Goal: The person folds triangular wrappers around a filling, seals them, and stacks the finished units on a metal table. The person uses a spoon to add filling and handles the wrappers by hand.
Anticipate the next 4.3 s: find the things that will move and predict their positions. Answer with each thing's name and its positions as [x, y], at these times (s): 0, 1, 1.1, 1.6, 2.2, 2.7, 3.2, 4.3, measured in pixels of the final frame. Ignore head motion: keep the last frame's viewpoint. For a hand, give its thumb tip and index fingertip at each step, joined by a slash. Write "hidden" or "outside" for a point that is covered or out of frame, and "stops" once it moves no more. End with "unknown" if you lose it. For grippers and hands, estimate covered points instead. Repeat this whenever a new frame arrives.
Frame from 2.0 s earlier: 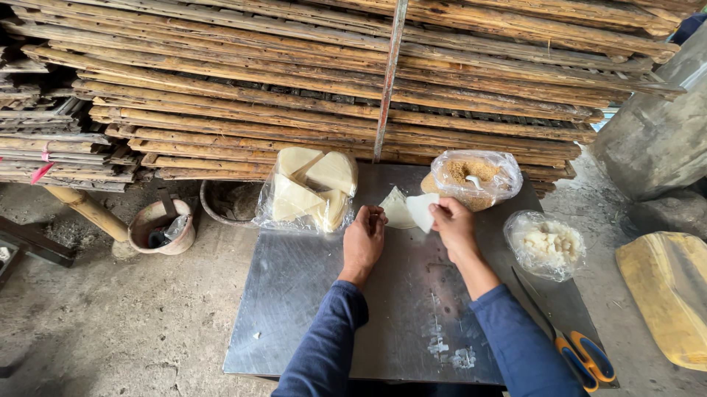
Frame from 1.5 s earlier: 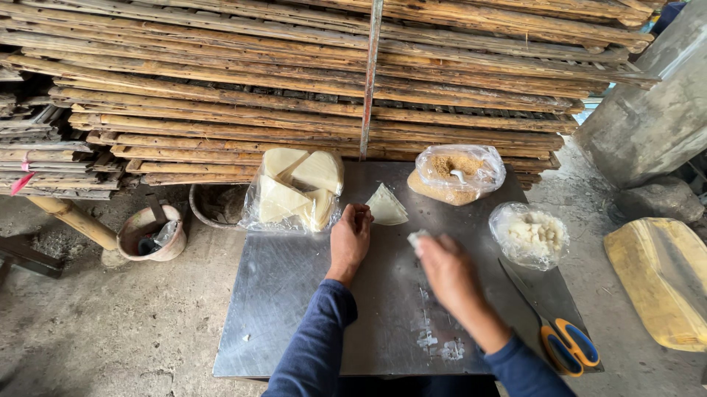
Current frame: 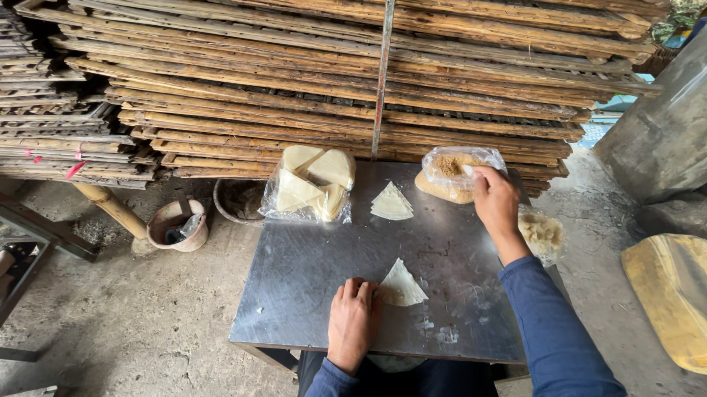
white plastic spoon: [470, 170] [477, 169] [478, 167] [422, 261] [405, 285] [403, 282] [472, 163] [466, 167]
right hand: [477, 174]/[476, 168] [498, 173]/[496, 173] [501, 174]/[499, 173] [455, 263]/[448, 259] [433, 293]/[429, 284] [432, 298]/[428, 287] [492, 175]/[489, 164] [416, 294]/[415, 289]

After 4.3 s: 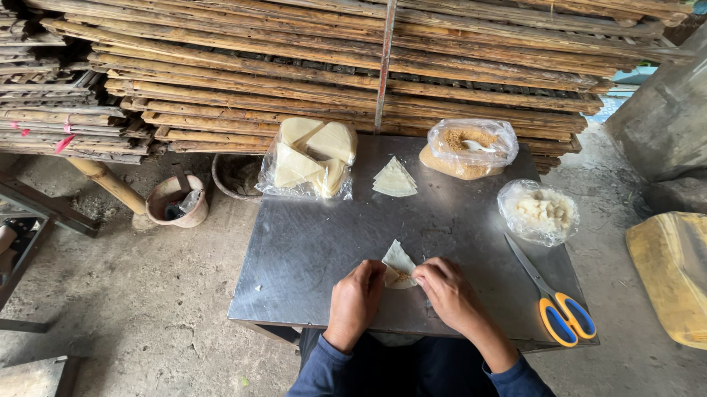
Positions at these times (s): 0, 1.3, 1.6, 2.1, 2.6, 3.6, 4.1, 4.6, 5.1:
left hand: [381, 275]/[379, 268] [389, 279]/[390, 271] [392, 279]/[390, 269] [392, 283]/[393, 274] [395, 282]/[392, 273] [395, 269]/[391, 264] [392, 262]/[391, 256] [389, 261]/[390, 255] [395, 269]/[394, 264]
right hand: [419, 279]/[418, 274] [408, 273]/[402, 268] [404, 274]/[403, 265] [402, 276]/[401, 268] [408, 282]/[401, 270] [405, 268]/[402, 262] [406, 263]/[405, 257] [401, 275]/[400, 266] [402, 276]/[404, 264]

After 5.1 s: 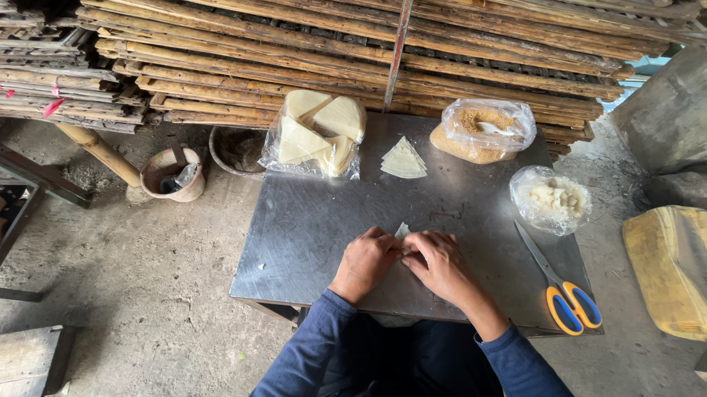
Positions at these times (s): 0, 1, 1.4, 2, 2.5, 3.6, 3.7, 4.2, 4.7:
pale triangular wrapper: [402, 240] [402, 238] [400, 236] [400, 232] [392, 231] [396, 207] [397, 207] [407, 371] hidden
left hand: [400, 253]/[398, 247] [400, 244]/[392, 237] [396, 240]/[392, 239] [395, 236]/[389, 232] [381, 221]/[379, 220] stops
right hand: [406, 259]/[408, 248] [404, 249]/[405, 243] [402, 248]/[405, 242] [405, 242]/[405, 237] [389, 249]/[401, 218] [406, 218]/[398, 202] [406, 213]/[397, 202] [422, 371]/[408, 358] [405, 323]/[407, 318]

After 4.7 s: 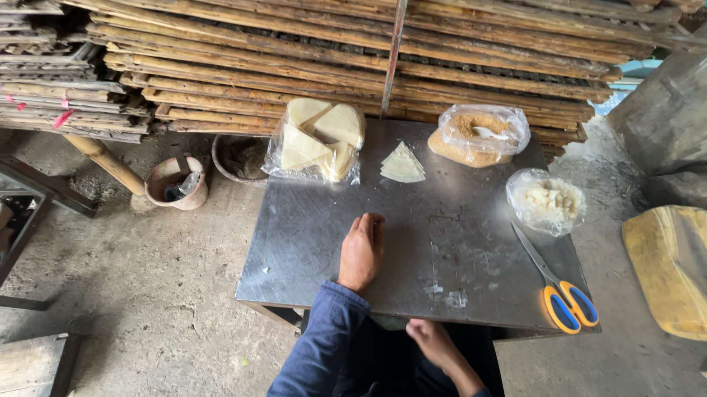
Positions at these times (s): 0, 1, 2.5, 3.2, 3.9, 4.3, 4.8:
pale triangular wrapper: [402, 164] [402, 164] [431, 183] [402, 236] [402, 250] stops
left hand: [379, 224]/[378, 220] [382, 178]/[376, 177] [393, 176]/[392, 166] [372, 229]/[362, 235] [390, 254]/[381, 253] [390, 253]/[380, 252] [383, 254]/[374, 251]
right hand: [408, 326]/[409, 321] [408, 189]/[406, 183] [436, 171]/[440, 165] [406, 260]/[393, 242] [492, 149]/[504, 132] [502, 137]/[500, 133] [518, 138]/[516, 136]

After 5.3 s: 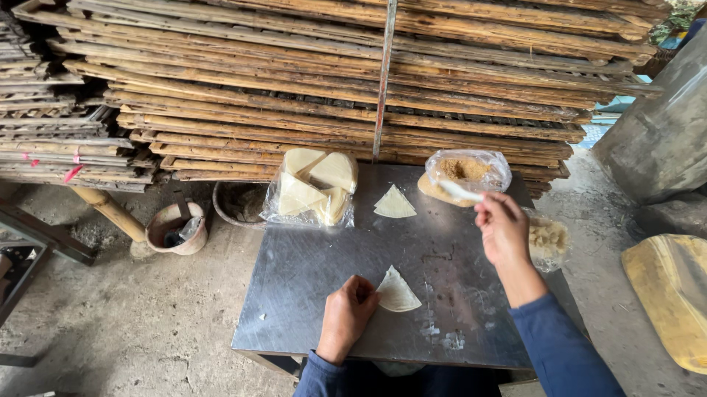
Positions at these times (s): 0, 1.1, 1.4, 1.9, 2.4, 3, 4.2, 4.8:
white plastic spoon: [462, 192] [406, 292] [401, 295] [472, 192] [472, 174] stops
left hand: [377, 296]/[369, 290] [377, 293]/[371, 287] [377, 293]/[371, 287] [373, 291]/[370, 286] [377, 289]/[373, 284] [382, 300]/[381, 292] stops
right hand: [487, 200]/[484, 196] [436, 303]/[429, 292] [431, 309]/[419, 299] [502, 209]/[496, 199] [450, 251]/[447, 233] [419, 303]/[418, 297] [417, 294]/[411, 287] [399, 301]/[399, 293]

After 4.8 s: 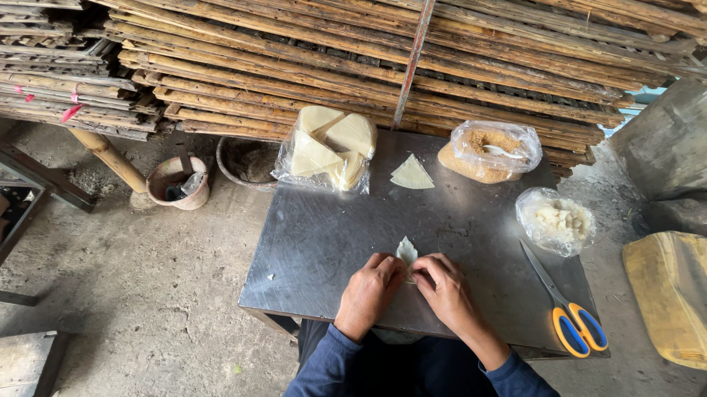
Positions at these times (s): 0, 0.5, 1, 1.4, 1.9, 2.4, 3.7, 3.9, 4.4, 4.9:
pale triangular wrapper: [407, 258] [409, 254] [410, 252] [413, 252] [411, 253] [410, 250] [407, 244] [407, 245] [405, 246] [401, 231]
left hand: [401, 275]/[400, 268] [405, 283]/[407, 268] [408, 272]/[406, 263] [406, 267]/[407, 260] [406, 255]/[404, 248] [406, 264]/[407, 258] [402, 250]/[398, 247] [401, 250]/[395, 246] [392, 245]/[392, 244] [388, 244]/[386, 240]
right hand: [414, 275]/[415, 267] [420, 282]/[415, 271] [416, 278]/[415, 266] [418, 272]/[417, 259] [418, 257]/[419, 251] [417, 263]/[418, 258] [412, 261]/[409, 248] [412, 257]/[411, 248] [409, 266]/[409, 246] [399, 245]/[406, 208]

